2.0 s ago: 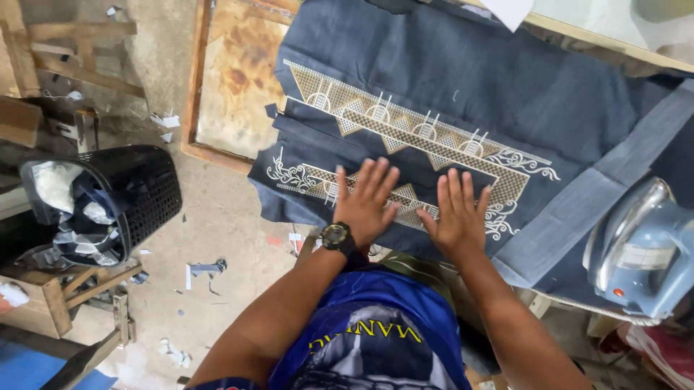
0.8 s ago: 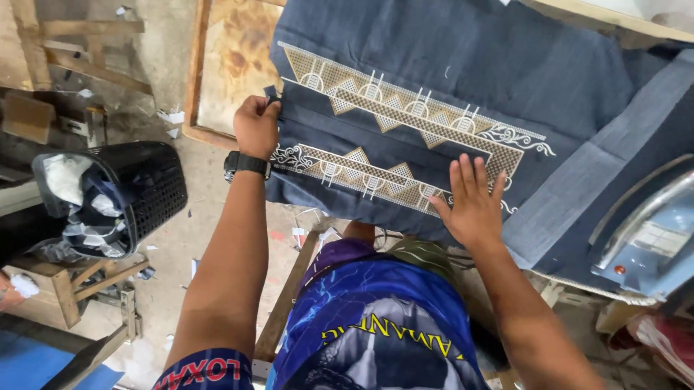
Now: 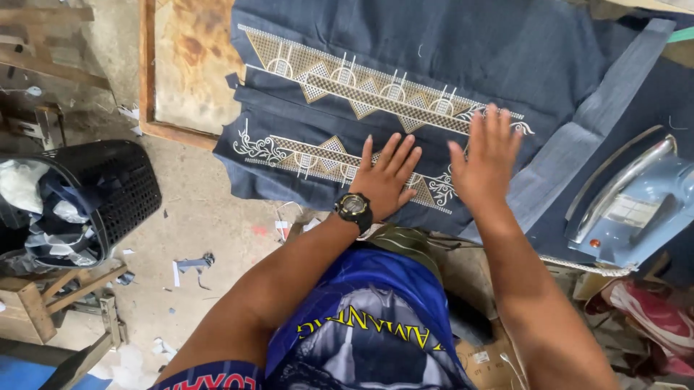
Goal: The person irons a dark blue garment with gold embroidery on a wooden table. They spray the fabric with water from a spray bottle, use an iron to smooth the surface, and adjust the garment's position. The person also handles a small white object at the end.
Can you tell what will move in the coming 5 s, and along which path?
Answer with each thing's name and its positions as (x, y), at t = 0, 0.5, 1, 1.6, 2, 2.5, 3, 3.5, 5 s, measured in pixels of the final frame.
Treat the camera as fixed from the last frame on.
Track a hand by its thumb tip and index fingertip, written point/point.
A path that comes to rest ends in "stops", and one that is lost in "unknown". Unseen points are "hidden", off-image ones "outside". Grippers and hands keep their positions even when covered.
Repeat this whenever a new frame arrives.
dark blue embroidered garment: (428, 108) (428, 108) (428, 108) (428, 108) (420, 104) (414, 118) stops
light blue clothes iron: (638, 206) (638, 206) (638, 206) (638, 206) (638, 206) (638, 206) (638, 206) (638, 206) (213, 186)
left hand: (418, 191)/(420, 149) (421, 221)/(423, 178) (409, 164)/(392, 135) (267, 87)/(240, 91) (244, 88)/(239, 97) (430, 168)/(417, 138) (412, 160)/(385, 128) (302, 102)/(252, 99) (169, 198)/(139, 163)
right hand: (452, 142)/(481, 111) (427, 88)/(445, 40) (413, 170)/(411, 132) (415, 187)/(413, 145) (417, 188)/(416, 144) (422, 153)/(421, 111) (425, 150)/(421, 108) (429, 152)/(425, 110) (183, 163)/(209, 119)

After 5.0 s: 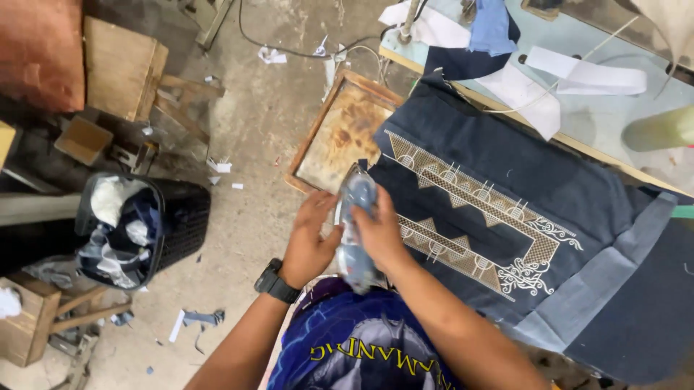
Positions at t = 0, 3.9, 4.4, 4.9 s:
light blue clothes iron: (357, 227) outside stops

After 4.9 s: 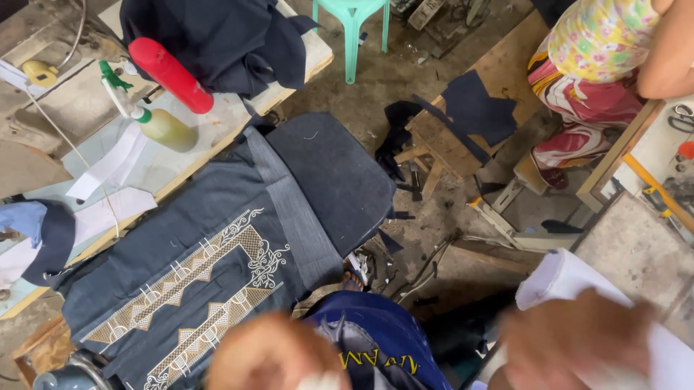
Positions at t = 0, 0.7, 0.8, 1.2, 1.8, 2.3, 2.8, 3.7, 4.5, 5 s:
white wireless earbud: hidden (331, 283) (318, 285) (294, 303) (353, 224) hidden hidden hidden hidden hidden
white wireless earbud: hidden (367, 280) (352, 283) (327, 300) (378, 196) (400, 165) (403, 155) (418, 149) (415, 151) (373, 192)
left hand: (279, 382)/(304, 376) (327, 285)/(337, 270) (314, 290)/(322, 273) (292, 304)/(299, 299) (346, 215)/(359, 217) (391, 176)/(393, 178) (398, 164)/(398, 167) (418, 149)/(421, 153) (414, 150)/(418, 155) (367, 186)/(371, 187)
right hand: (601, 292)/(598, 251) (372, 287)/(361, 275) (354, 290)/(348, 278) (329, 305)/(323, 293) (383, 199)/(375, 192) (412, 146)/(406, 150) (414, 144)/(408, 144) (426, 145)/(418, 146) (427, 149)/(414, 144) (391, 153)/(386, 157)

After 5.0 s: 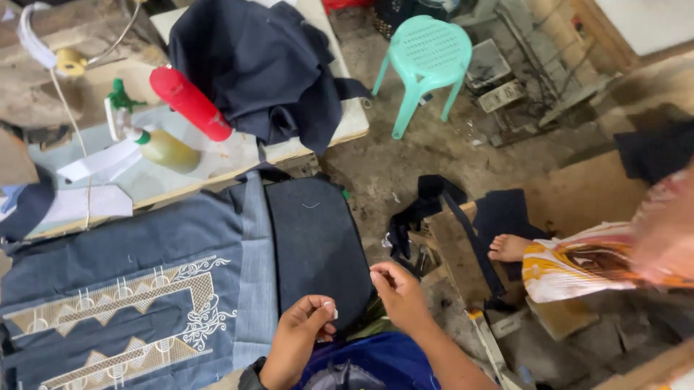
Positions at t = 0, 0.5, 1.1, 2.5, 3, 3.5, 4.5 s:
dark blue embroidered garment: (130, 292) (130, 292) (130, 292) (130, 292) (130, 292) (130, 292) (246, 256)
white wireless earbud: hidden (306, 269) (309, 267) (308, 274) (313, 271) (276, 366) outside
white wireless earbud: (333, 314) (320, 269) (320, 260) (320, 268) (324, 264) (277, 358) outside
left hand: (329, 305)/(334, 307) (320, 265)/(322, 269) (323, 265)/(325, 258) (324, 276)/(322, 264) (325, 268)/(327, 261) (266, 357)/(279, 346) outside
right hand: (374, 275)/(369, 274) (319, 287)/(317, 275) (318, 288)/(335, 284) (324, 282)/(328, 283) (326, 301)/(336, 288) (323, 279)/(338, 281) (366, 206)/(374, 206)

